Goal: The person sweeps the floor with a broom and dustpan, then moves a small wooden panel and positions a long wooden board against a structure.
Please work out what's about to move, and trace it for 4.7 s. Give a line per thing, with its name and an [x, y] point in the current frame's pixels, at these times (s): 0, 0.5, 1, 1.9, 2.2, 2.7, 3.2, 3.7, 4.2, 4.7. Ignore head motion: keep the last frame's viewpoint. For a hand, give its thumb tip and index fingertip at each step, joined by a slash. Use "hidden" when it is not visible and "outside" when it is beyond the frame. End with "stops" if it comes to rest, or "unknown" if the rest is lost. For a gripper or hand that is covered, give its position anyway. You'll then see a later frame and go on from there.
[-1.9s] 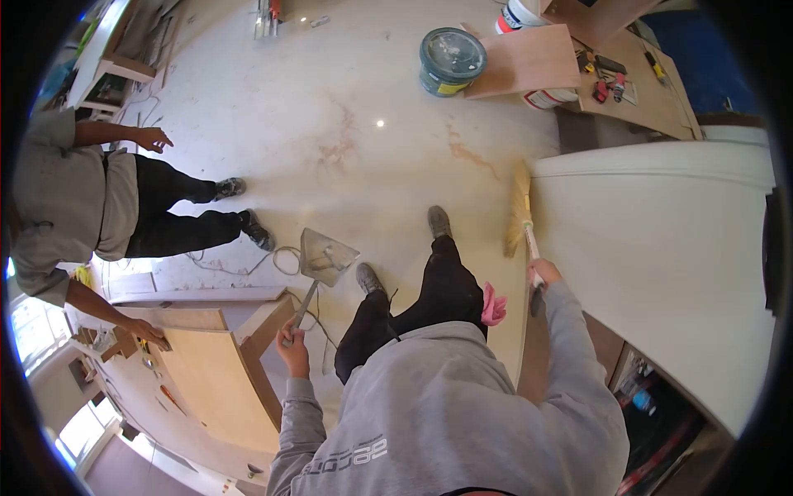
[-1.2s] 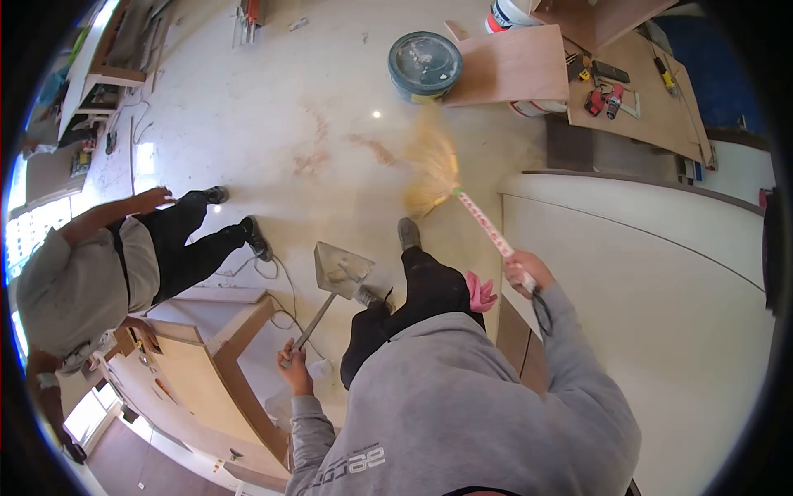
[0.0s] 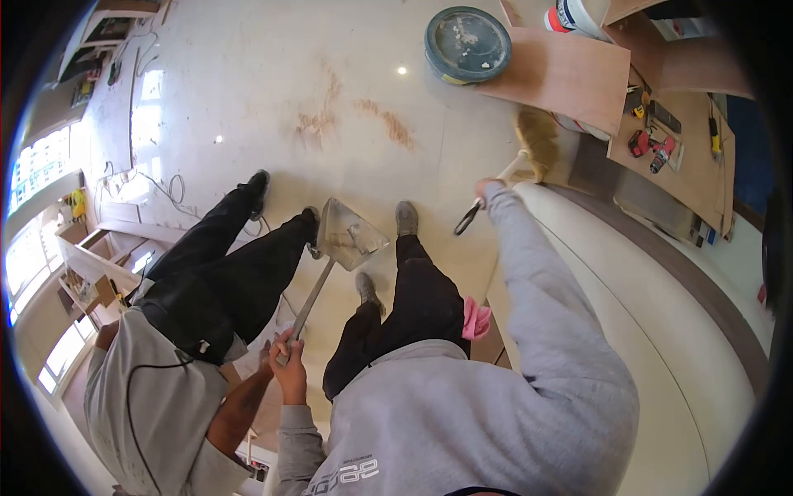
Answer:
straw broom with white handle: [528, 151] [368, 150] [391, 190] [178, 189] [235, 203] [193, 110] [207, 270] [176, 208] [125, 221] [150, 216]
grey long-handled dustpan: [347, 238] [297, 237] [233, 239] [259, 299] [281, 293] [307, 291] [327, 295] [261, 293] [214, 262] [193, 259]
left hand: [296, 344]/[286, 354] [275, 337]/[268, 350] [248, 315]/[243, 327] [295, 360]/[292, 366] [324, 356]/[321, 365] [371, 367]/[369, 378] [381, 337]/[383, 347] [306, 343]/[304, 354] [250, 309]/[248, 318] [214, 308]/[210, 318]
right hand: [483, 203]/[482, 198] [390, 205]/[394, 204] [410, 225]/[412, 225] [233, 204]/[238, 188] [269, 154]/[271, 154] [230, 100]/[228, 95] [202, 221]/[207, 217] [168, 175]/[170, 175] [122, 184]/[124, 182] [142, 189]/[146, 192]

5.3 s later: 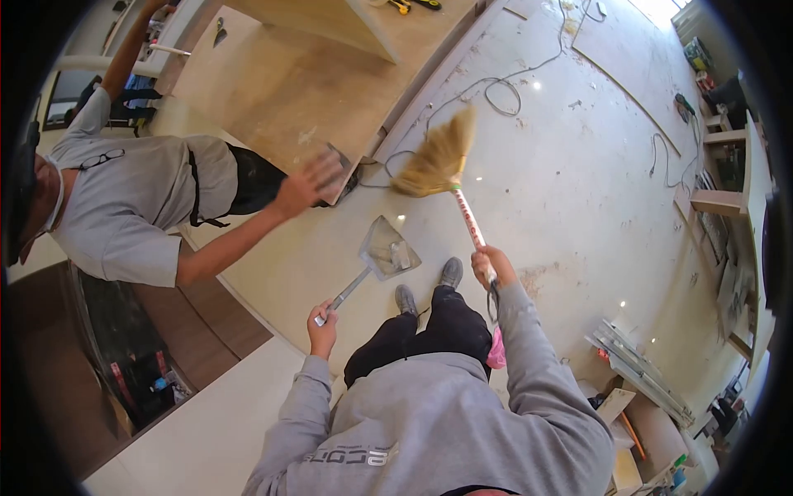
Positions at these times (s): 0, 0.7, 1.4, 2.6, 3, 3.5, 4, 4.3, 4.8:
straw broom with white handle: [451, 182] [567, 199] [447, 205] [384, 327] [382, 337] [367, 354] [375, 371] [360, 369] [319, 330]
grey long-handled dustpan: [387, 252] [388, 270] [359, 296] [290, 381] [293, 405] [298, 396] [303, 382] [296, 374] [306, 372]
left hand: [333, 313]/[325, 317] [343, 312]/[335, 315] [319, 349]/[313, 353] [289, 391]/[287, 391] [296, 415]/[293, 414] [306, 405]/[303, 403] [321, 396]/[316, 393] [315, 391]/[302, 383] [301, 376]/[292, 368]
right hand: [481, 249]/[481, 247] [540, 265]/[543, 263] [489, 221]/[482, 221] [428, 339]/[424, 344] [402, 331]/[405, 337] [387, 385]/[387, 390] [382, 412]/[390, 415] [387, 408]/[382, 410] [378, 368]/[373, 369]

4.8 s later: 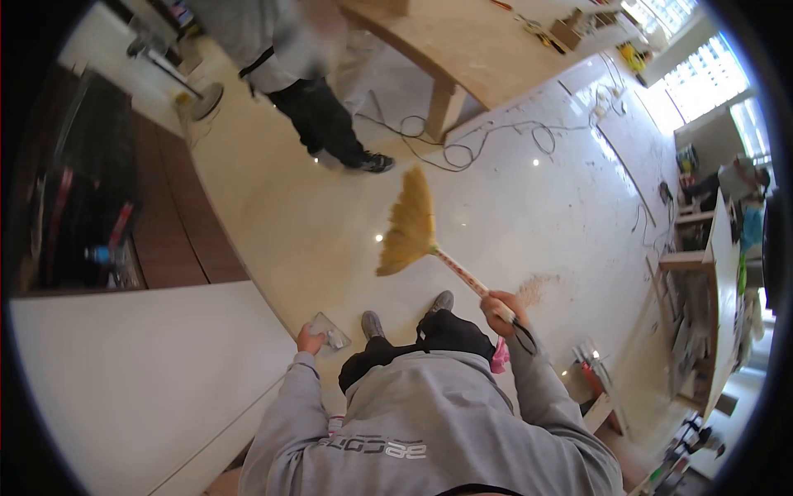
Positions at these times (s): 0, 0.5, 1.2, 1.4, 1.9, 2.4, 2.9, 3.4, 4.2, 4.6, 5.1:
straw broom with white handle: [429, 247] [539, 236] [554, 146] [552, 139] [546, 170] [529, 198] [547, 168] [531, 117] [552, 102] [573, 144] [604, 120]
grey electrical cable: [457, 155] [457, 155] [457, 155] [457, 155] [457, 155] [457, 152] [491, 144] [517, 107] [538, 88] [528, 49] [521, 32]
left hand: [324, 334]/[311, 323] [361, 300]/[353, 290] [484, 152]/[475, 154] [494, 154]/[490, 155] [506, 175]/[502, 175] [472, 159]/[467, 156] [496, 146]/[492, 145] [523, 111]/[517, 111] [543, 93]/[538, 96] [545, 36]/[546, 44] [542, 20]/[546, 24]
right hand: [494, 290]/[486, 293] [536, 270]/[536, 270] [590, 194]/[584, 190] [584, 186]/[577, 181] [579, 205]/[573, 209] [573, 215]/[571, 219] [589, 200]/[582, 202] [556, 151]/[556, 152] [579, 138]/[577, 139] [586, 163]/[584, 164] [628, 154]/[624, 156]

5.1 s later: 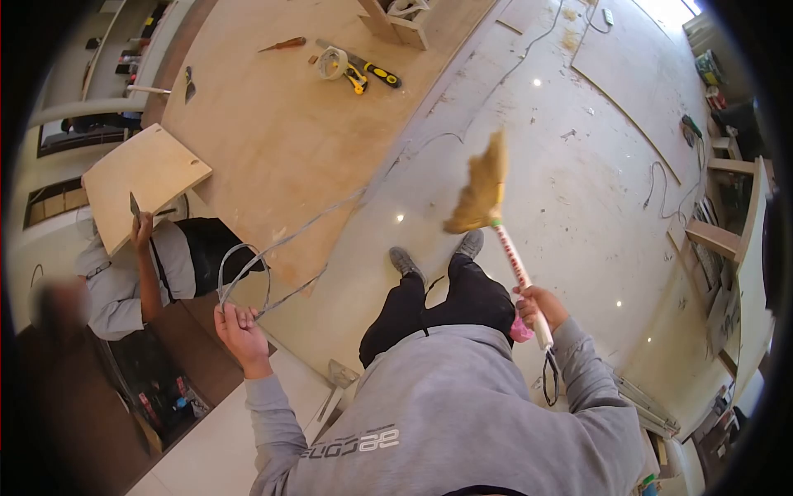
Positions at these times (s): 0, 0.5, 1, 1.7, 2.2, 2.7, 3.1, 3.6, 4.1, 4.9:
straw broom with white handle: [493, 216] [440, 171] [456, 188] [499, 151] [407, 154] [443, 72] [492, 45] [516, 66] [457, 99] [473, 131]
grey electrical cable: [248, 267] [243, 286] [240, 272] [221, 258] [184, 221] [234, 237] [257, 204] [311, 187] [321, 215] [307, 244]
left hand: [227, 305]/[232, 312] [218, 328]/[229, 334] [211, 311]/[223, 321] [183, 296]/[198, 302] [156, 253]/[168, 258] [199, 268]/[217, 271] [224, 238]/[242, 245] [324, 215]/[322, 215] [362, 218]/[329, 194] [328, 234]/[335, 231]
right hand: [523, 291]/[518, 292] [453, 199]/[456, 200] [483, 260]/[483, 260] [512, 188]/[511, 190] [457, 176]/[451, 182] [474, 84]/[475, 87] [526, 60]/[524, 60] [566, 87]/[569, 91] [523, 90]/[524, 92] [497, 129]/[499, 135]

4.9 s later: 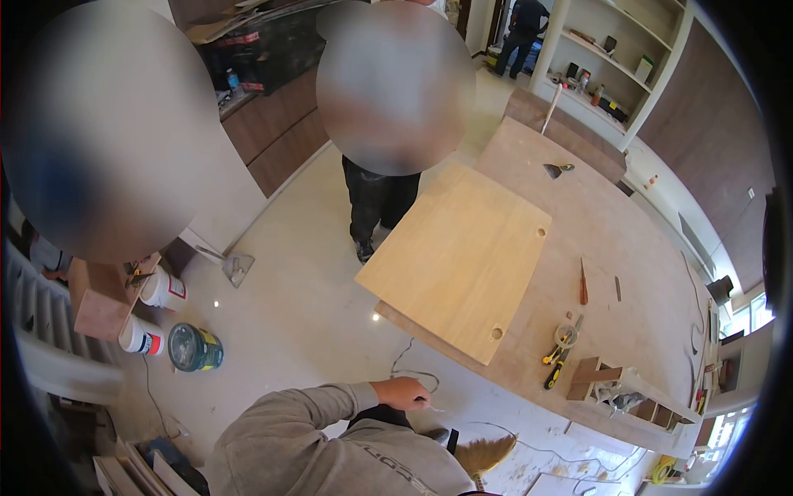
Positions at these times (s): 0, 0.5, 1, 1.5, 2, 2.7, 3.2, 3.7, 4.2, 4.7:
straw broom with white handle: [478, 466] [487, 477] [502, 491] [503, 468] [491, 458] [529, 450] [528, 436] [540, 441] [532, 405] [551, 433]
grey electrical cable: [415, 378] [432, 382] [453, 402] [475, 410] [518, 400] [545, 365] [563, 368] [567, 371] [550, 358] [508, 365]
left hand: [426, 405]/[425, 404] [428, 410]/[427, 407] [448, 427]/[443, 423] [479, 437]/[474, 435] [521, 424]/[517, 424] [531, 393]/[528, 394] [546, 402]/[543, 397] [561, 388]/[544, 394] [552, 370]/[538, 377] [514, 359]/[503, 362]
right hand: [479, 481]/[475, 482] outside outside outside outside [519, 490]/[518, 493] [525, 461]/[526, 464] [525, 463]/[523, 465] [522, 423]/[522, 427] [533, 451]/[531, 455]

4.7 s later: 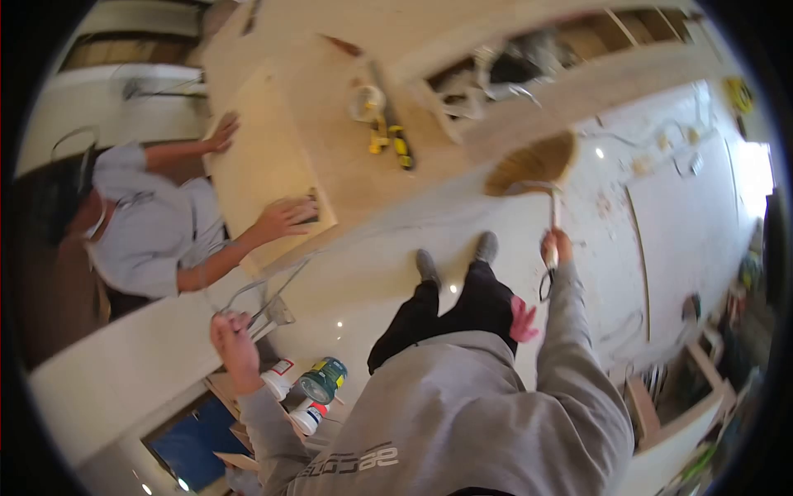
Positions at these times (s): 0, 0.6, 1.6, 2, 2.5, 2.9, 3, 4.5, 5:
straw broom with white handle: [554, 187] [508, 167] [553, 183] [600, 234] [549, 160] [610, 219] [619, 223] [597, 231] [556, 205]
grey electrical cable: [250, 301] [295, 271] [340, 259] [361, 250] [405, 236] [412, 219] [411, 214] [385, 242] [418, 250]
left hand: [216, 321]/[226, 320] [303, 313]/[307, 314] [339, 306]/[330, 311] [360, 311]/[346, 313] [404, 295]/[390, 294] [414, 279]/[394, 283] [409, 275]/[387, 280] [384, 285]/[365, 300] [414, 284]/[408, 282]
right hand: [552, 227]/[554, 234] [537, 185]/[532, 187] [566, 211]/[562, 207] [574, 254]/[575, 257] [552, 186]/[550, 184] [593, 244]/[593, 245] [602, 249]/[603, 250] [602, 284]/[603, 289] [566, 248]/[564, 248]

